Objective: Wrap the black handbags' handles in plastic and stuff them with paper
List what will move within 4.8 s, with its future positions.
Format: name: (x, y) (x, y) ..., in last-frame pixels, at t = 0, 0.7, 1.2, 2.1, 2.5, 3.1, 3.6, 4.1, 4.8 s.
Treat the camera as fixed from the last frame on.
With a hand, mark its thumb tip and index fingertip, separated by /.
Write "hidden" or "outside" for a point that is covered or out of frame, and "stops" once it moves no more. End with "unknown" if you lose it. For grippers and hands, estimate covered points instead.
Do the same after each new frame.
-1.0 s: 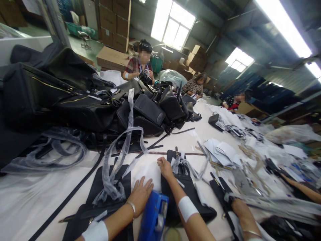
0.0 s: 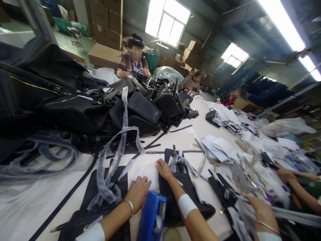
black handbag with plastic-wrapped handles: (100, 212) (100, 212) (100, 212) (100, 212) (100, 212) (100, 212) outside outside outside
white paper sheet: (147, 173) (149, 179) (150, 179) (120, 213) outside outside outside outside outside
left hand: (150, 192)/(158, 182) (148, 184)/(151, 173) (149, 183)/(153, 176) (127, 190)/(140, 186) (91, 225)/(117, 221) outside/(105, 231) outside/(102, 229) (122, 237)/(133, 234) outside/(136, 229)
right hand: (164, 164)/(162, 163) (159, 177)/(157, 170) (164, 177)/(163, 172) (143, 194)/(142, 184) (122, 224)/(123, 205) outside/(132, 237) (128, 237)/(132, 235) outside/(132, 232) (133, 235)/(130, 236)

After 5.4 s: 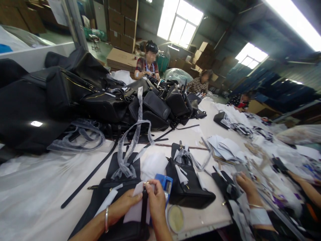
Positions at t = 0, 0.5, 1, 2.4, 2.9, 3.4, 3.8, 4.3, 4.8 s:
white paper sheet: (138, 202) (142, 201) (146, 200) (147, 204) (151, 202) (153, 201) (156, 202) (154, 201) (159, 196)
left hand: (150, 194)/(156, 189) (155, 191)/(158, 186) (155, 190)/(159, 188) (158, 193)/(165, 203) (162, 192)/(166, 202) (165, 198)/(166, 197) (167, 198)/(169, 195) (164, 194)/(164, 197) (162, 202)/(166, 203)
right hand: (155, 184)/(153, 183) (156, 183)/(158, 176) (157, 200)/(159, 190) (160, 193)/(160, 194) (162, 191)/(167, 195) (165, 196)/(164, 185) (167, 192)/(167, 198) (167, 191)/(165, 194) (168, 194)/(169, 199)

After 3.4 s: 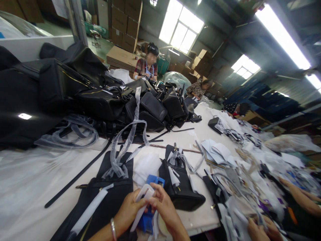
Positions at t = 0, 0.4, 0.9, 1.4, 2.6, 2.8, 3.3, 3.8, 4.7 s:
white paper sheet: (143, 201) (146, 202) (144, 201) (149, 197) (141, 207) (140, 207) (139, 206) (140, 204) (142, 205)
left hand: (155, 198)/(157, 198) (157, 199)/(160, 196) (155, 194)/(154, 198) (152, 203)/(156, 203) (154, 197)/(151, 195) (153, 197)/(150, 195) (152, 196)/(149, 195) (152, 193)/(149, 193) (155, 197)/(152, 197)
right hand: (155, 197)/(156, 186) (158, 192)/(157, 198) (158, 192)/(156, 195) (159, 195)/(159, 200) (159, 220)/(158, 229) (163, 224)/(161, 233) (157, 238)/outside (156, 240)/outside (162, 201)/(157, 202)

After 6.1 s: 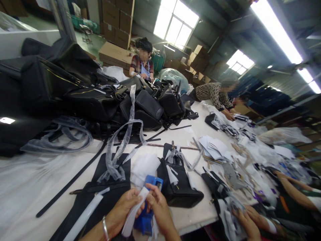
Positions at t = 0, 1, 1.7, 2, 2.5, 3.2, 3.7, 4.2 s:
black handbag with plastic-wrapped handles: (100, 203) (95, 215) (96, 218) (96, 218) (97, 220) (96, 219) (95, 217) (96, 217)
left hand: (149, 196)/(148, 198) (140, 205)/(147, 211) (147, 214)/(150, 214) (148, 210)/(146, 218) (149, 211)/(145, 220) (148, 210)/(144, 217) (146, 209)/(144, 217) (149, 212)/(148, 215)
right hand: (155, 194)/(152, 186) (151, 211)/(147, 206) (141, 218)/(143, 211) outside/(149, 218) (158, 225)/(157, 234) outside outside (152, 220)/(145, 220)

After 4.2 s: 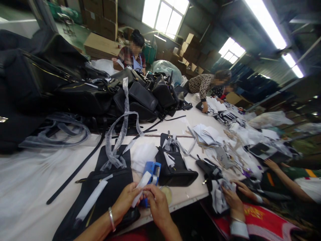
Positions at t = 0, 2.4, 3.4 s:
black handbag with plastic-wrapped handles: (103, 193) (110, 195) (122, 162)
white paper sheet: (141, 187) (130, 187) hidden
left hand: (150, 186)/(149, 190) (135, 175)/(139, 184) (123, 143)/(122, 141)
right hand: (153, 191)/(147, 192) (148, 174)/(145, 167) (113, 117)/(118, 119)

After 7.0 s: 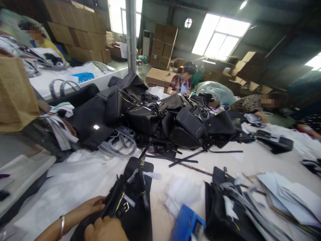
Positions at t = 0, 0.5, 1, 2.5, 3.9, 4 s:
black handbag with gold zipper: (123, 209) (121, 209) (128, 197) (139, 184) (102, 230) (103, 238)
left hand: (110, 204)/(116, 201) (139, 189)/(147, 185) (145, 174)/(147, 173) (135, 158)/(133, 160) outside outside
right hand: outside/(94, 237) (147, 209)/(144, 195) (147, 175)/(148, 171) (162, 172)/(161, 174) unknown

